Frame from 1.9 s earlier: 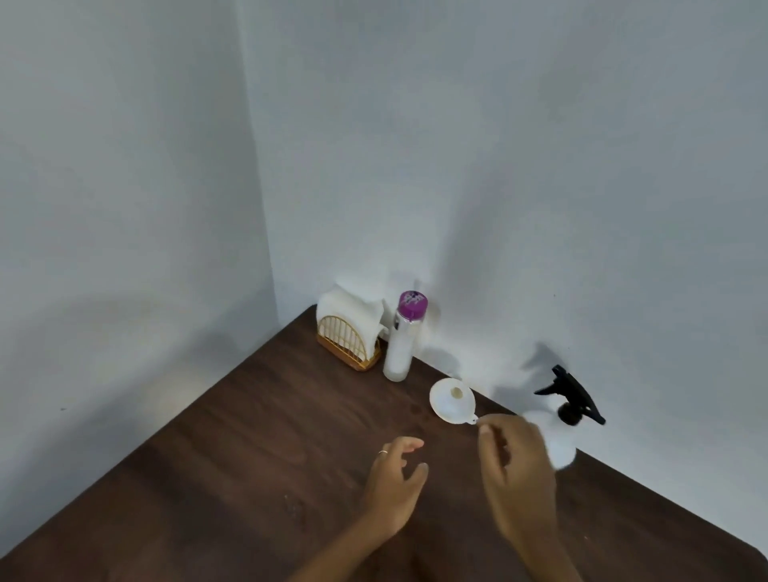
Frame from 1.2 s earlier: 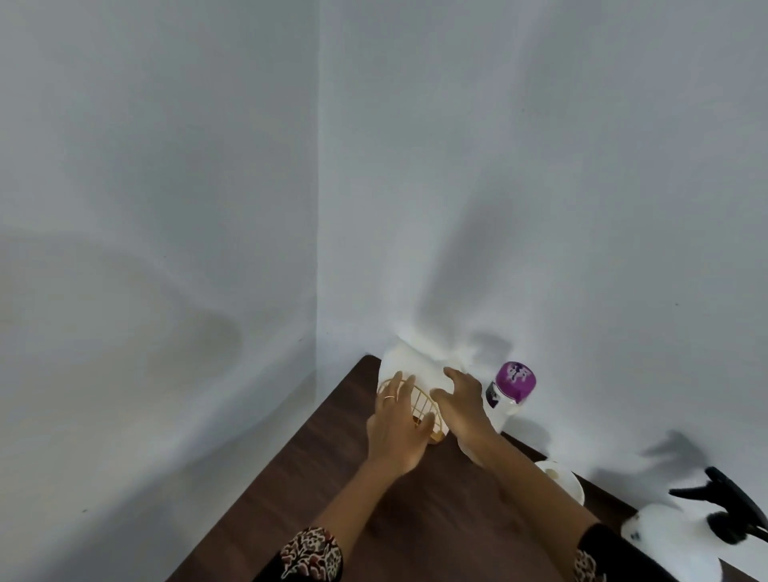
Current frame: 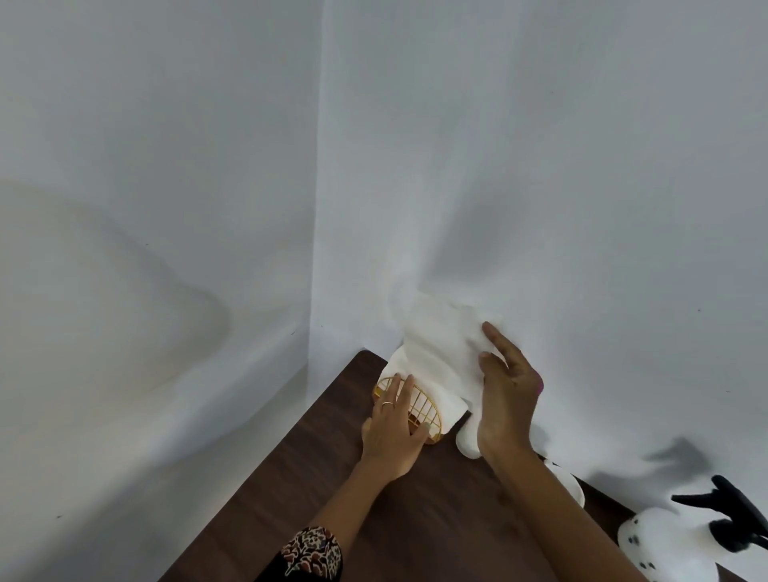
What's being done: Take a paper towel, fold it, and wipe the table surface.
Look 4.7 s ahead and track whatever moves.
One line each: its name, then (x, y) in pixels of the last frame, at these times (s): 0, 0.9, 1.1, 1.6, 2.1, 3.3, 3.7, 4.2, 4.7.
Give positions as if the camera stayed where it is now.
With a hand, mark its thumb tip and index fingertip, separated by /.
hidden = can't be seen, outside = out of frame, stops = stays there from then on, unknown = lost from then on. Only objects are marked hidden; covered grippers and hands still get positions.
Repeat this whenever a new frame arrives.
white paper towel: (449, 338) outside outside outside outside outside outside outside outside
left hand: (426, 419)/(411, 372) outside outside outside outside outside outside outside outside
right hand: (484, 357)/(486, 323) outside outside outside outside outside outside outside outside

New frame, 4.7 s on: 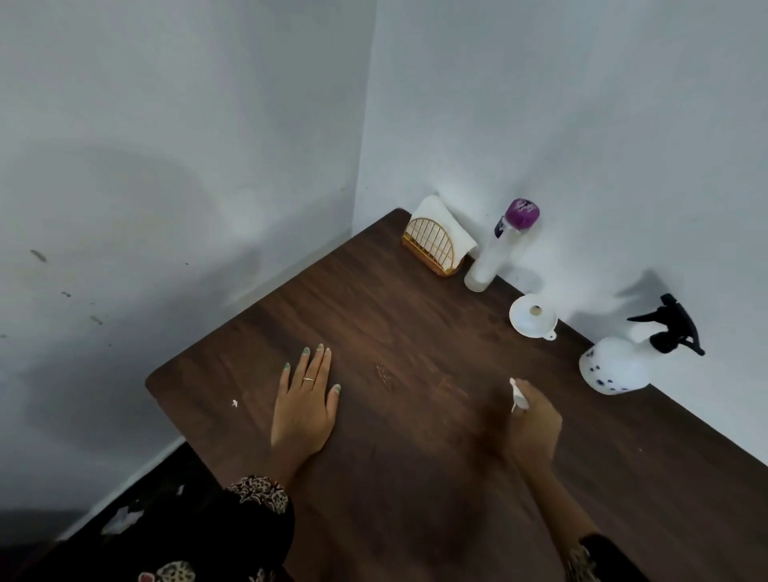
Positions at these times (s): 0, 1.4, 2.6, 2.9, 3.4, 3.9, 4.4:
white paper towel: (518, 395) (353, 420) (523, 438) (493, 451) (590, 478) (375, 537) (550, 450)
right hand: (511, 405)/(512, 385) (348, 436)/(338, 419) (514, 450)/(512, 421) (467, 457)/(472, 452) (581, 505)/(578, 462) (371, 553)/(363, 517) (548, 489)/(550, 446)

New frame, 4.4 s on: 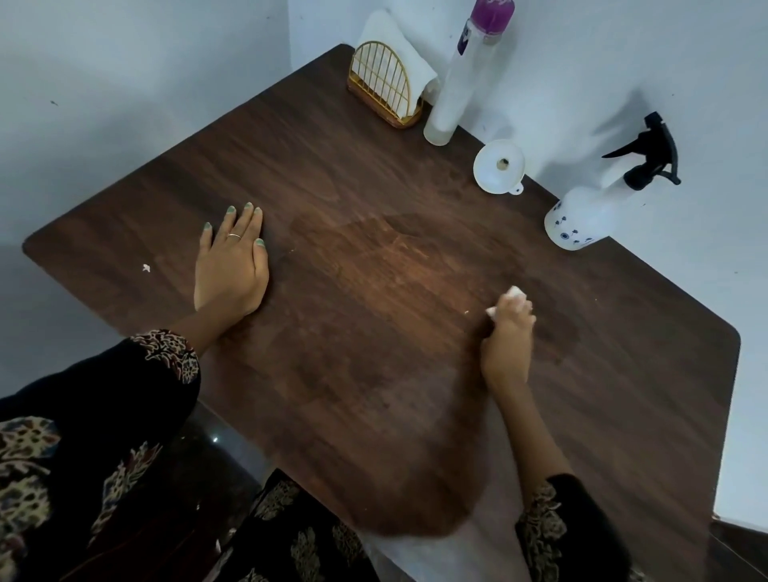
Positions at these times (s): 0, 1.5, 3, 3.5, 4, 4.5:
white paper towel: (509, 302) (402, 327) (471, 213) (292, 309) (348, 276) (525, 261)
right hand: (504, 338)/(509, 298) (408, 340)/(411, 343) (488, 228)/(485, 217) (300, 315)/(294, 316) (355, 282)/(358, 289) (534, 279)/(532, 269)

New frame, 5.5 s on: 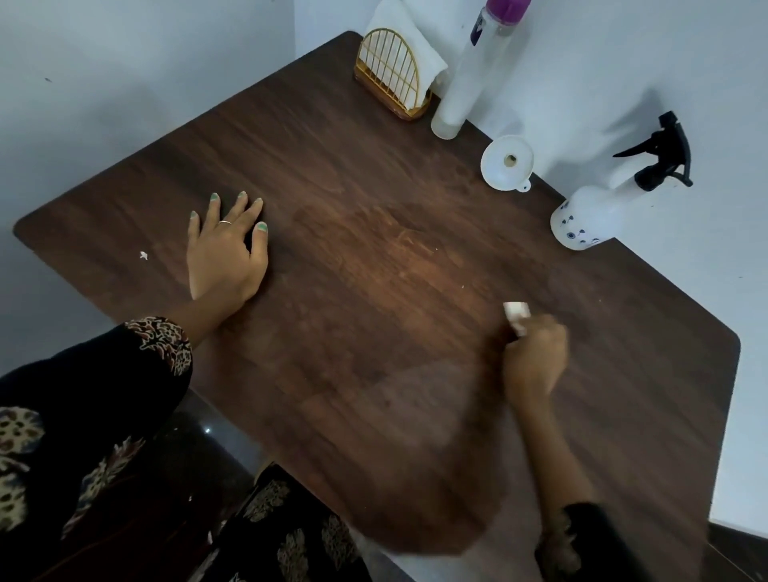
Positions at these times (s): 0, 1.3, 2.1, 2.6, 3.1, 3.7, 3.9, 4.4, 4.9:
white paper towel: (517, 316) (390, 372) (294, 292) (357, 437) (361, 431) (476, 411) (483, 465) (617, 562) outside
left hand: (260, 224)/(255, 200) (264, 226)/(255, 199) (253, 219)/(254, 198) (257, 219)/(254, 199) (306, 245)/(303, 226) (478, 380)/(473, 388) (507, 426)/(493, 432) (617, 543)/(627, 550) outside
right hand: (531, 341)/(527, 326) (398, 392)/(383, 390) (311, 308)/(308, 318) (363, 432)/(352, 440) (339, 429)/(347, 423) (495, 407)/(482, 392) (496, 450)/(505, 437) (602, 548)/(639, 554) outside

